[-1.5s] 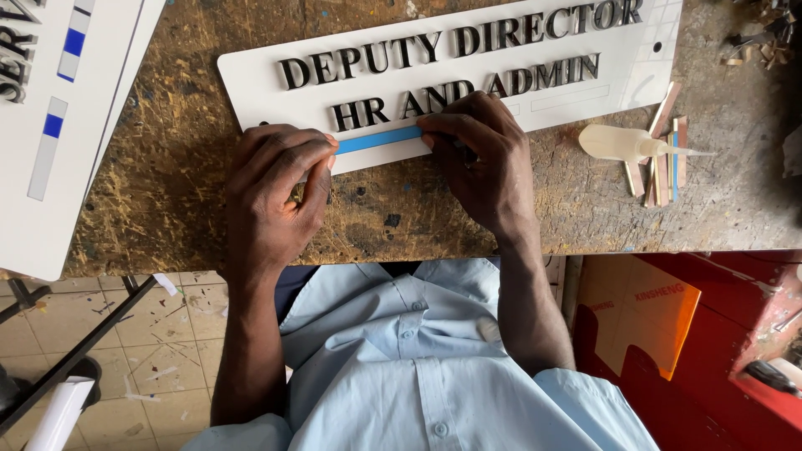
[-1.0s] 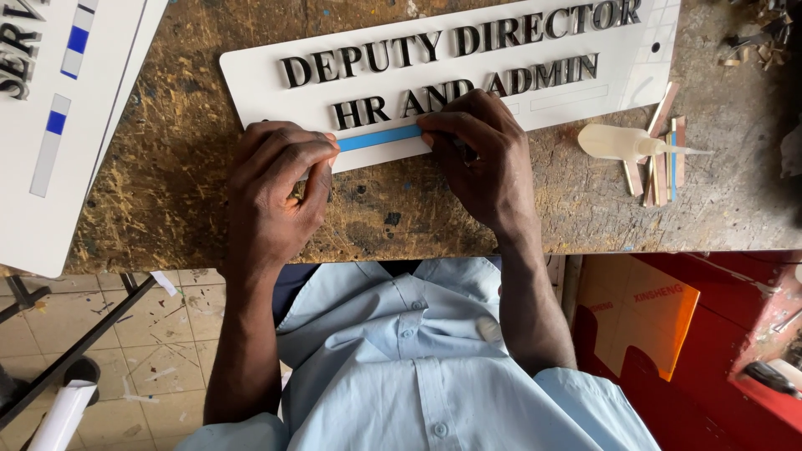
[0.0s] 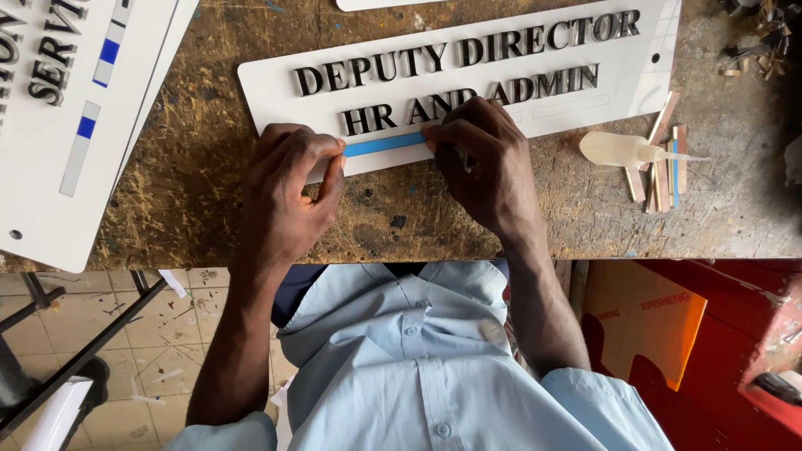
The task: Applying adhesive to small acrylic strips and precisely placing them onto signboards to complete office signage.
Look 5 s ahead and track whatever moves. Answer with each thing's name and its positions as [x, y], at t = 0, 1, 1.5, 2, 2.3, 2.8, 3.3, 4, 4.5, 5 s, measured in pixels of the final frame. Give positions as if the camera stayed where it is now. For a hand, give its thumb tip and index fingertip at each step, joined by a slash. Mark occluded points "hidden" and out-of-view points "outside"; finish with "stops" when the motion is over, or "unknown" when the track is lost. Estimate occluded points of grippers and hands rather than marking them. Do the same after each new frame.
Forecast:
small translucent glue bottle: [624, 149] [624, 149] [624, 149] [624, 149] [624, 149] [624, 149] [624, 149] [624, 149] [666, 223] [601, 195]
orange acrylic strip: hidden hidden hidden hidden hidden hidden hidden hidden [672, 181] [557, 168]
blue acrylic strip: [385, 144] [383, 139] [385, 136] [385, 135] [385, 137] [366, 149] stops
left hand: [338, 156]/[342, 155] [339, 159]/[342, 156] [338, 157]/[343, 156] [340, 156]/[345, 155] [340, 160]/[344, 150] [341, 160]/[343, 138] [280, 170]/[286, 131] [569, 169]/[625, 171] [619, 162]/[645, 163] [522, 173]/[552, 167]
right hand: [433, 138]/[428, 139] [433, 136]/[427, 136] [432, 137]/[428, 136] [434, 136]/[427, 134] [435, 138]/[430, 135] [436, 142]/[430, 126] [409, 157]/[401, 141] [617, 165]/[729, 158] [668, 205]/[697, 207] [575, 181]/[607, 167]

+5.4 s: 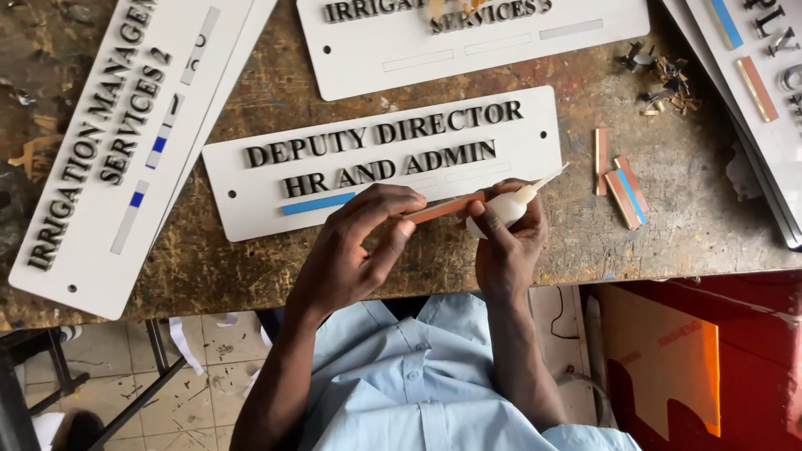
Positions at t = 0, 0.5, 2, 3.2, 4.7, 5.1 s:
small translucent glue bottle: [503, 209] [465, 210] [439, 196] [439, 196] [491, 194] [493, 195]
orange acrylic strip: [445, 208] [393, 203] [335, 180] [355, 180] [360, 184] [361, 184]
left hand: [407, 222]/[427, 206] [358, 220]/[374, 205] [323, 196]/[315, 183] [337, 198]/[338, 189] [345, 196]/[344, 190] [345, 197]/[344, 189]
right hand: [475, 201]/[496, 190] [431, 218]/[458, 167] [436, 204]/[444, 185] [434, 202]/[443, 184] [489, 203]/[496, 187] [493, 203]/[499, 189]

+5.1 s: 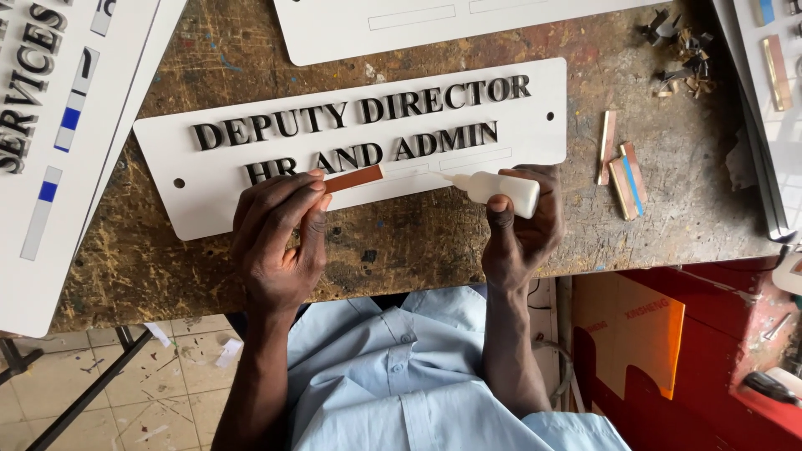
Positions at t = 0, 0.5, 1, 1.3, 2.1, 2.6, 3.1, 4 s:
small translucent glue bottle: [499, 192] [502, 192] [524, 183] [539, 189] [618, 125] stops
orange acrylic strip: [346, 180] [347, 180] [348, 180] [355, 183] [394, 191] [413, 218] [413, 222] [398, 183]
left hand: [327, 194]/[325, 186] [329, 193]/[328, 187] [330, 194]/[330, 187] [338, 197]/[337, 192] [360, 207]/[372, 195] [377, 235]/[393, 226] [382, 237]/[394, 233] [355, 202]/[353, 186]
right hand: [499, 202]/[503, 182] [506, 202]/[508, 182] [550, 193]/[533, 169] [535, 202]/[559, 172] [622, 183]/[633, 191] [420, 223]/[419, 203] [515, 203]/[505, 199] [443, 185]/[432, 178]

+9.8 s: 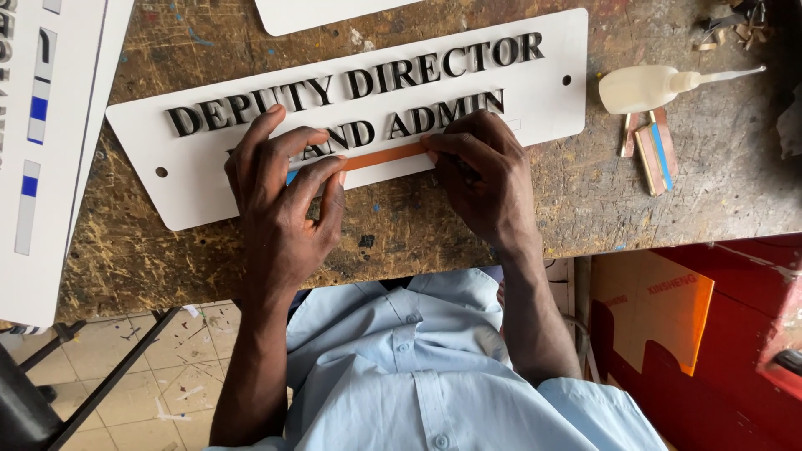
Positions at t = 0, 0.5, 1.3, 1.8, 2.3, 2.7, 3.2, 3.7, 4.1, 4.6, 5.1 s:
small translucent glue bottle: [644, 88] [644, 88] [644, 88] [644, 88] [644, 88] [644, 88] [644, 88] [644, 88] [644, 88] [637, 102] [571, 138]
orange acrylic strip: [385, 155] [386, 155] [387, 156] [385, 156] [383, 157] [385, 155] [447, 208] stops
white Deputy Director HR and Admin sign: [356, 116] [356, 116] [356, 116] [356, 116] [356, 116] [356, 116] [356, 116] [356, 116] [356, 116] [364, 117] [419, 177]
left hand: [335, 168]/[340, 165] [335, 168]/[334, 170] [338, 168]/[335, 169] [333, 169]/[338, 163] [332, 169]/[335, 163] [332, 169]/[335, 163] [332, 171]/[336, 160] [359, 192]/[356, 180] [402, 205]/[402, 169] [390, 195]/[375, 50] [436, 240]/[447, 139]
right hand: [434, 150]/[427, 143] [438, 149]/[426, 146] [441, 150]/[428, 147] [431, 150]/[426, 145] [434, 152]/[426, 142] [435, 153]/[429, 133] [447, 151]/[445, 134] [463, 161]/[463, 136] [659, 132]/[767, 140] [622, 107]/[670, 85] [543, 147]/[592, 117]

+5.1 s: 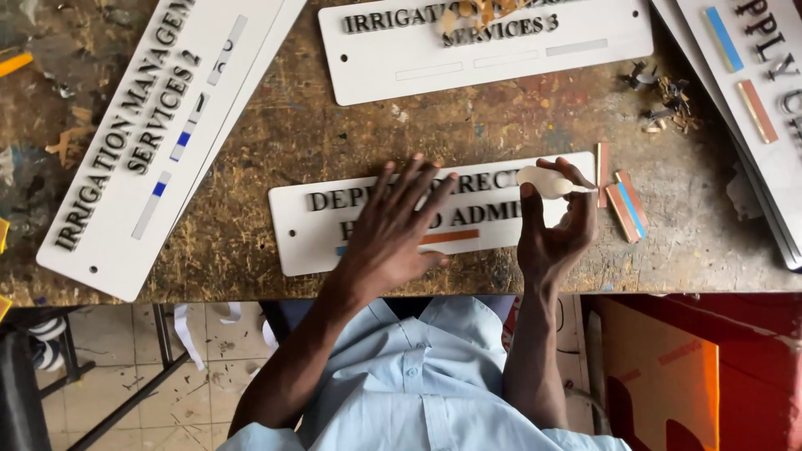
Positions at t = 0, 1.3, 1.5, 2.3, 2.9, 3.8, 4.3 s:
small translucent glue bottle: [549, 183] [483, 137] [468, 141] [513, 149] [497, 156] [475, 151] [567, 162]
white Deputy Director HR and Admin sign: [434, 213] [450, 215] stops
white Irrigation Management Services 3 sign: [486, 41] [454, 75] [443, 83] [440, 110] [445, 106] [448, 113] [455, 112]
left hand: [444, 263]/[456, 177] [359, 161]/[372, 151] [352, 170]/[359, 163] [477, 148]/[480, 80] [439, 193]/[437, 149] [403, 190]/[383, 148] [396, 176]/[370, 137]
right hand: [524, 182]/[558, 162] [473, 143]/[490, 114] [461, 148]/[478, 125] [512, 158]/[526, 152] [486, 161]/[500, 149] [455, 167]/[475, 147] [568, 160]/[574, 150]

